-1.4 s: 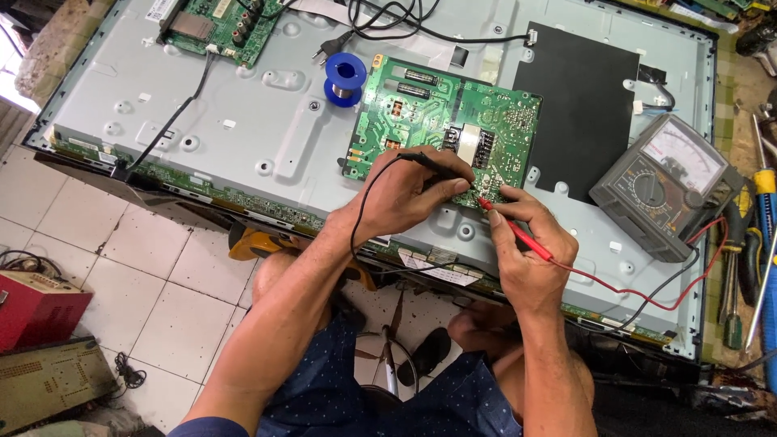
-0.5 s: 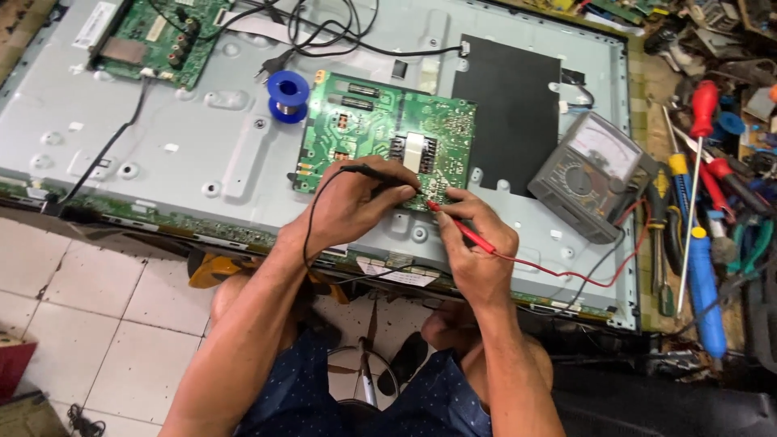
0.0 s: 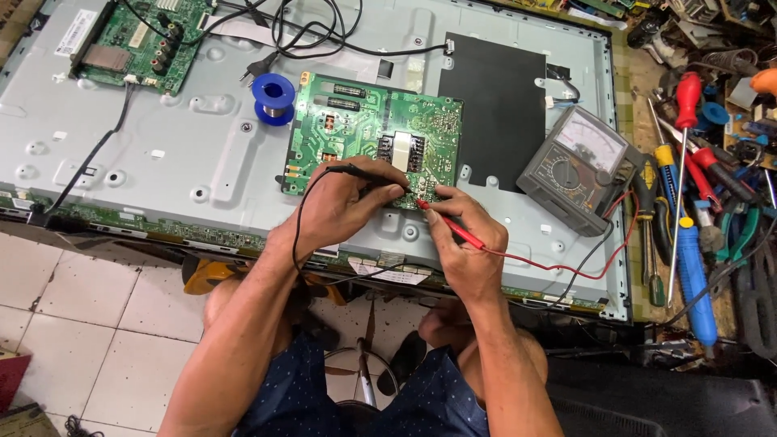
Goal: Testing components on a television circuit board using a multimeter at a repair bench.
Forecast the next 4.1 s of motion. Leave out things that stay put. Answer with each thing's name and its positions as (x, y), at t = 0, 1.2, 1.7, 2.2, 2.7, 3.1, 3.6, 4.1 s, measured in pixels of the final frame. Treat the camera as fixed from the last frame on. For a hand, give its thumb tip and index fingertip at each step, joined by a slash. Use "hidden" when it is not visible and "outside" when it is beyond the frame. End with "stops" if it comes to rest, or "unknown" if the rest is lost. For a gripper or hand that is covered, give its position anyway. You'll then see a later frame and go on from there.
left hand: (402, 188)/(408, 185) (397, 187)/(402, 183) (397, 187)/(403, 183) (391, 175)/(401, 173) stops

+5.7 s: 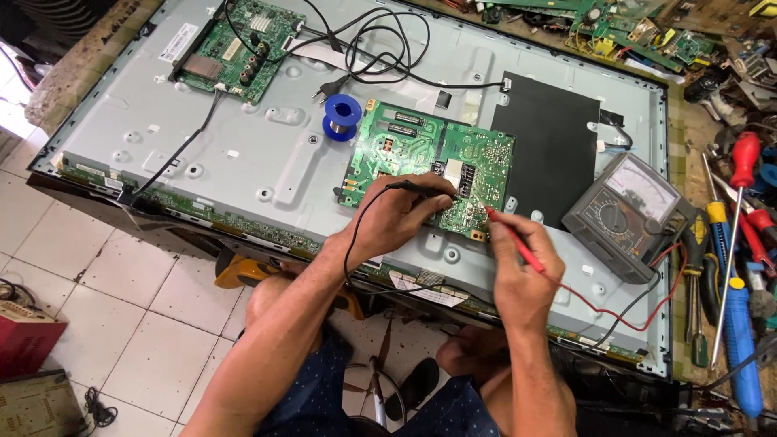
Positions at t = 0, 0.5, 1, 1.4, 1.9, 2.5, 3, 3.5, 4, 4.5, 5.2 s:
green power supply circuit board: (427, 169) (427, 169) (431, 166) (444, 152) (439, 154) (430, 156) (434, 156) (430, 157) (422, 161) (413, 163) (412, 166)
black multimeter probe: (425, 191) (419, 187) (355, 143) (342, 137) (340, 137) (333, 139) (338, 140) (344, 142) (360, 149) (424, 184) (430, 191)
red multimeter probe: (515, 239) (537, 185) (539, 191) (546, 187) (544, 186) (536, 187) (535, 187) (531, 190) (521, 191) stops
left hand: (450, 195)/(463, 194) (447, 194)/(460, 190) (385, 137)/(394, 132) (368, 125)/(378, 114) (366, 125)/(376, 116) (361, 126)/(372, 115) (368, 127)/(376, 117) (376, 129)/(383, 120) (392, 135)/(394, 126) (458, 187)/(470, 175) (463, 195)/(474, 186)
right hand: (492, 223)/(493, 218) (504, 190)/(518, 164) (502, 195)/(520, 170) (507, 195)/(532, 171) (509, 198)/(533, 172) (501, 203)/(525, 170) (499, 204)/(524, 170) (491, 207)/(517, 172) (480, 209)/(497, 188) stops

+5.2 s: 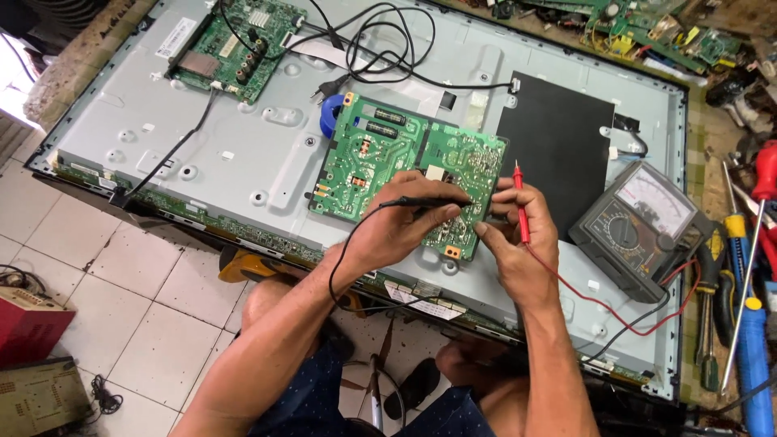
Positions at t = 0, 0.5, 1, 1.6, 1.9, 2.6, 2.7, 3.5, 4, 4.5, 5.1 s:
green power supply circuit board: (407, 175) (407, 176) (409, 178) (409, 177) (408, 178) (412, 177) (411, 178) (409, 178) (416, 174) (422, 169) (426, 170)
black multimeter probe: (425, 202) (416, 194) (415, 196) (417, 199) (416, 198) (379, 172) (378, 174) (384, 174) (384, 178) (384, 180) (391, 184)
red multimeter probe: (521, 204) (521, 214) (523, 213) (524, 213) (523, 214) (522, 214) (521, 215) (521, 215) (528, 216) (534, 214) (536, 214)
left hand: (460, 207)/(472, 198) (448, 191)/(459, 177) (450, 191)/(461, 179) (451, 193)/(461, 180) (448, 190)/(459, 177) (405, 165)/(415, 149) (406, 166)/(415, 151) (414, 168)/(421, 155) (417, 167)/(426, 154) (414, 171)/(427, 155) (420, 174)/(432, 163)
right hand: (478, 223)/(497, 201) (475, 229)/(497, 212) (477, 228)/(502, 212) (480, 228)/(503, 214) (480, 229)/(503, 214) (480, 230)/(503, 216) (479, 230)/(502, 215) (478, 231)/(500, 216) (487, 228)/(508, 219) (495, 225)/(517, 219) (498, 222)/(517, 219)

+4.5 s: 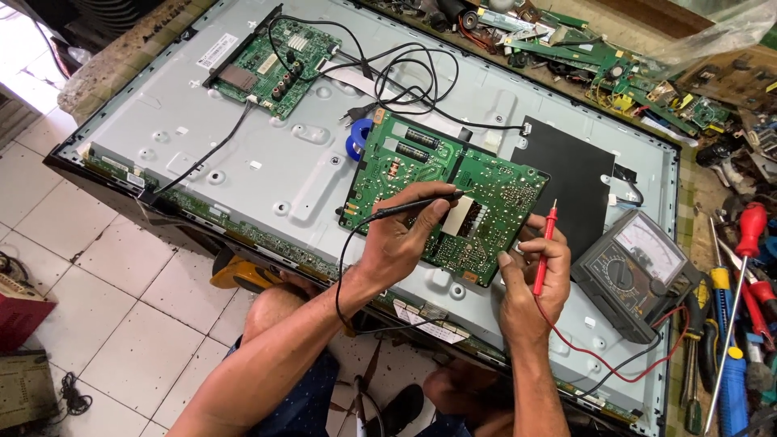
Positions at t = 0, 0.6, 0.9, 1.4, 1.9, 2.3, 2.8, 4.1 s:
black multimeter probe: (415, 205) (421, 210) (422, 213) (429, 217) stops
left hand: (444, 200)/(457, 187) (449, 204)/(460, 195) (455, 205)/(467, 194) (458, 210)/(468, 199) (457, 211)/(470, 200) (457, 211)/(470, 201) (457, 211)/(469, 201) (459, 222)/(468, 202)

